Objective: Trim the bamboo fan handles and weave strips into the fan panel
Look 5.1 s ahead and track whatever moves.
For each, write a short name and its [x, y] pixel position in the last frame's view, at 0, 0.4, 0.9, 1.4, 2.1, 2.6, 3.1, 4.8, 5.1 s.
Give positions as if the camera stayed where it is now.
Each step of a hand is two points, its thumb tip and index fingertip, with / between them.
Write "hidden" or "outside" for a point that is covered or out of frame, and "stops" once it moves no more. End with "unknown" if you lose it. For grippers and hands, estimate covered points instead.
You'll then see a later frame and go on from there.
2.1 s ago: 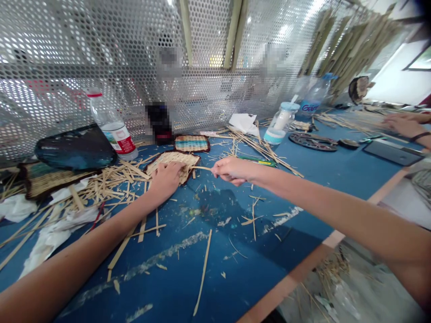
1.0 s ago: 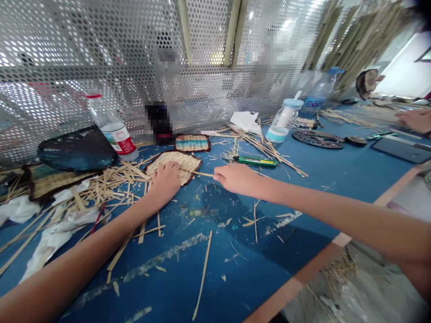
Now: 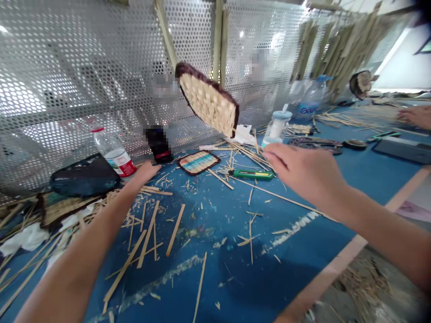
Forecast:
woven bamboo fan with painted leaf pattern and brown trim: [208, 100] [188, 198] [163, 154] [84, 175] [125, 185] [122, 183] [100, 176] hidden [112, 285]
green utility knife: [252, 174] [252, 174] [252, 174] [252, 174] [252, 174] [252, 174] [252, 174] [241, 153] [232, 161]
left hand: [162, 164]/[158, 163] [162, 160]/[158, 159] [149, 186]/[149, 184] [125, 200]/[151, 197] [134, 201]/[138, 206] [135, 203]/[137, 224] [160, 223]/[168, 210] unknown
right hand: [269, 158]/[267, 156] [257, 230]/[234, 218] [224, 189]/[227, 190] [158, 233]/[167, 227] [177, 216]/[184, 211] [178, 221]/[183, 216] [161, 229]/[166, 226] [239, 159]/[240, 151] [233, 165]/[233, 167]

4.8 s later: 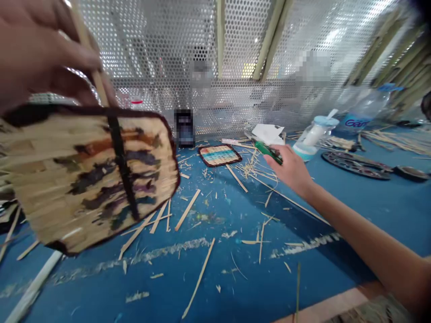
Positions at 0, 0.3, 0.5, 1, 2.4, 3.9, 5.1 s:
woven bamboo fan with painted leaf pattern and brown trim: hidden [131, 237] [156, 259] [160, 242] [164, 238] [166, 235] [169, 232]
green utility knife: [268, 152] [258, 158] [244, 170] [232, 187] [235, 177] [235, 184] [254, 166]
right hand: [266, 157]/[268, 150] [258, 161]/[256, 164] [247, 175]/[243, 175] [238, 192]/[237, 185] [234, 187]/[245, 185] [235, 189]/[245, 186] [251, 173]/[263, 168]

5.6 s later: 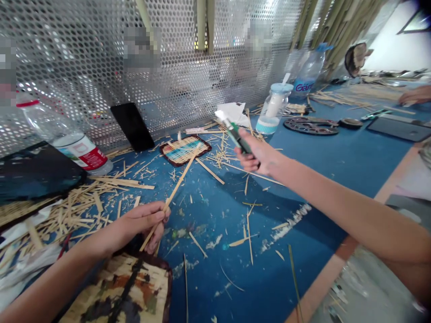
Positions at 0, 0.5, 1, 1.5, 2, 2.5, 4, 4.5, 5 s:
woven bamboo fan with painted leaf pattern and brown trim: [121, 293] [125, 292] [149, 303] [140, 303] outside outside hidden outside outside
green utility knife: [236, 136] [230, 152] [240, 156] stops
left hand: [169, 212]/[166, 221] [174, 216]/[172, 227] [176, 238]/[177, 232] [165, 230]/[170, 224] [159, 226]/[160, 241] [137, 222]/[136, 230] [70, 219]/[82, 233] unknown
right hand: [241, 130]/[241, 155] [233, 151]/[232, 154] [218, 168]/[217, 178] [221, 182]/[228, 192] [224, 182]/[237, 190] [224, 186]/[239, 197] [201, 147]/[190, 155] [101, 173]/[120, 170] [132, 174]/[143, 178]

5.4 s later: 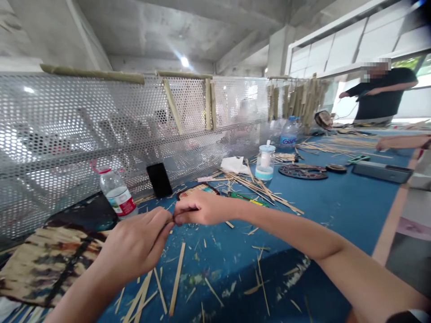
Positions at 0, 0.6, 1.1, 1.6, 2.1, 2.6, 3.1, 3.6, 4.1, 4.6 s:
woven bamboo fan with painted leaf pattern and brown trim: [51, 265] [85, 256] [87, 261] [95, 242] outside [58, 262] [59, 263] outside [89, 285] outside
left hand: [168, 226]/[165, 231] [171, 230]/[170, 237] [172, 238]/[168, 250] unknown
right hand: [175, 225]/[182, 226] [179, 231]/[189, 231] [181, 239]/[186, 244] [185, 273]/[195, 270] [178, 245]/[181, 252] [180, 269]/[181, 275] [180, 259]/[182, 270] [190, 234]/[189, 238] [174, 250]/[170, 260] [179, 252]/[179, 263]

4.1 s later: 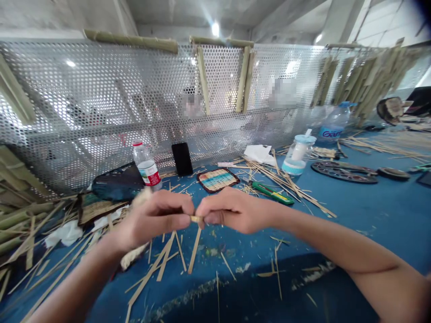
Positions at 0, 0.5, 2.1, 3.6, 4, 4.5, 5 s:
woven bamboo fan with painted leaf pattern and brown trim: [136, 235] [32, 248] hidden [196, 214] [198, 222] [189, 246] [194, 221]
short thin bamboo strip: hidden hidden [225, 145] [227, 237] [224, 235] [225, 251] [226, 233]
left hand: [192, 216]/[182, 232] [178, 239]/[183, 245] unknown
right hand: [205, 223]/[200, 230] [208, 225]/[206, 235] [231, 156]/[224, 153] [230, 240]/[241, 250] [230, 238]/[231, 245] [231, 254]/[232, 257] [231, 230]/[235, 238]

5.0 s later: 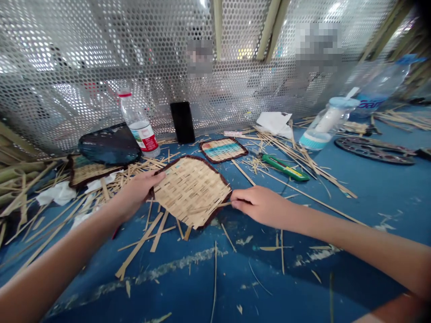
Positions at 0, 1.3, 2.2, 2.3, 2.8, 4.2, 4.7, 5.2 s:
woven bamboo fan with painted leaf pattern and brown trim: [192, 190] [198, 171] [210, 168] [206, 162] [216, 155] [208, 174] [204, 185] [202, 186]
short thin bamboo strip: [227, 205] [250, 189] [239, 183] [240, 180] [233, 179] [242, 176] [237, 181] [234, 187]
left hand: [169, 174]/[172, 175] [166, 175]/[163, 181] [176, 182]/[165, 166] [171, 182]/[155, 158] [223, 178]/[208, 174] [182, 164]/[176, 161] unknown
right hand: [233, 203]/[237, 211] [235, 182]/[239, 187] [235, 179]/[244, 186] [236, 179]/[251, 188] [237, 179]/[239, 184] [244, 179]/[235, 175] [241, 181]/[233, 172] [237, 187]/[236, 184]

